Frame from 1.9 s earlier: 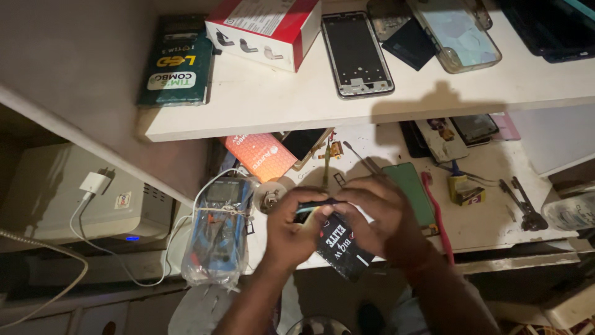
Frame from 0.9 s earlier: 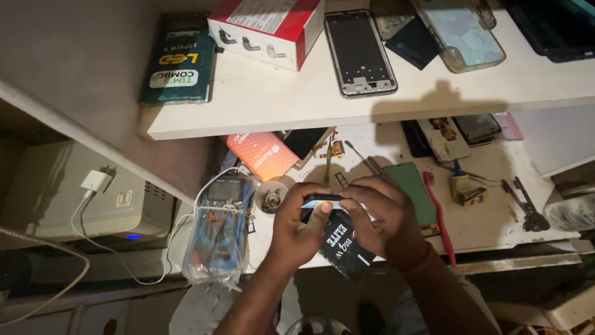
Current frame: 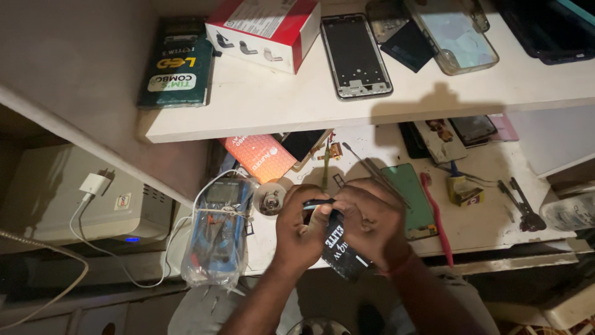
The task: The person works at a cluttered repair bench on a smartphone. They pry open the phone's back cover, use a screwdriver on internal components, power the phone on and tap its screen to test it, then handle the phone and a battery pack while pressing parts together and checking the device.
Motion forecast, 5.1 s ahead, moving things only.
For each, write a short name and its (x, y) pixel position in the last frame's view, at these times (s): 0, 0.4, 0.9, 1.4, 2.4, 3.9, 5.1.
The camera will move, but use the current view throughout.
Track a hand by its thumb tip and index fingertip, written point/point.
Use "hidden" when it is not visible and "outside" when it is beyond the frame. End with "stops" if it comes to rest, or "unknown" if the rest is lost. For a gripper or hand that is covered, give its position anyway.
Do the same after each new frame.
dark smartphone with printed screen film: (327, 204) (327, 198) (324, 204) (325, 207) (328, 195) (334, 191) (338, 185)
left hand: (330, 204)/(324, 197) (321, 203)/(315, 194) (327, 211)/(327, 197) (327, 210)/(326, 200) (316, 205)/(313, 194) (311, 192)/(312, 184) (304, 191)/(325, 180)
right hand: (348, 198)/(340, 195) (344, 197)/(345, 194) (346, 199)/(345, 194) (350, 202)/(345, 200) (372, 183)/(373, 179) (375, 174)/(374, 158) (354, 185)/(359, 146)

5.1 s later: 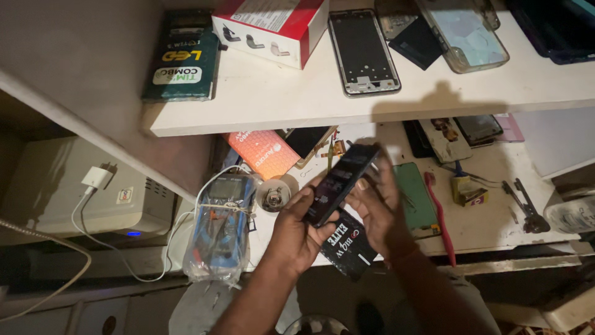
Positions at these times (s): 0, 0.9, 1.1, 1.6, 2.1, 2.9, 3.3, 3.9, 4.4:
dark smartphone with printed screen film: (341, 183) (339, 181) (331, 194) (327, 206) (329, 207) (328, 205) (331, 211) (331, 211) (337, 209)
left hand: (307, 188)/(327, 178) (326, 196)/(318, 176) (328, 200)/(304, 168) (329, 211)/(325, 200) (331, 212)/(325, 204) (329, 209)/(322, 200) (336, 216)/(332, 203) stops
right hand: (357, 183)/(363, 144) (357, 184)/(345, 187) (361, 200)/(349, 192) (348, 206)/(343, 198) (345, 208)/(342, 201) (348, 204)/(346, 197) (350, 209)/(346, 205) (350, 209)/(345, 203) (354, 209)/(360, 202)

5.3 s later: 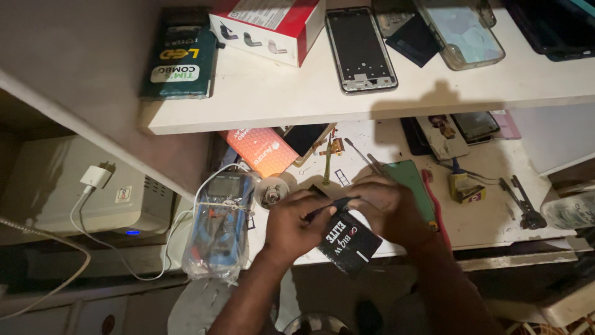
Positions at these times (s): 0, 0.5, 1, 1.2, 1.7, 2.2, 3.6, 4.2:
left hand: (332, 210)/(331, 199) (326, 208)/(324, 197) (326, 212)/(321, 199) (320, 208)/(313, 197) (326, 213)/(319, 201) (320, 204)/(318, 196) (295, 183)/(311, 173) (302, 187)/(305, 165)
right hand: (350, 202)/(351, 196) (362, 198)/(362, 187) (357, 194)/(352, 189) (360, 190)/(360, 180) (344, 208)/(346, 200) (354, 211)/(337, 199) (351, 203)/(345, 190) (355, 190)/(350, 179)

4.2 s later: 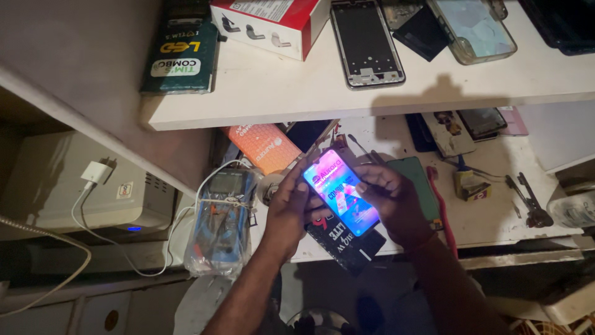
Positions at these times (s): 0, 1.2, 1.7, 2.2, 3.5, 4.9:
dark smartphone with printed screen film: (342, 192) (340, 191) (341, 191) (342, 191) (340, 191) (335, 205)
left hand: (304, 184)/(307, 161) (308, 185)/(308, 159) (308, 184)/(309, 159) (308, 184)/(310, 159) (309, 182)/(309, 157) (331, 211)/(329, 199)
right hand: (358, 187)/(353, 175) (363, 182)/(354, 174) (363, 182)/(352, 175) (364, 182)/(354, 174) (366, 181)/(356, 175) (349, 204)/(349, 194)

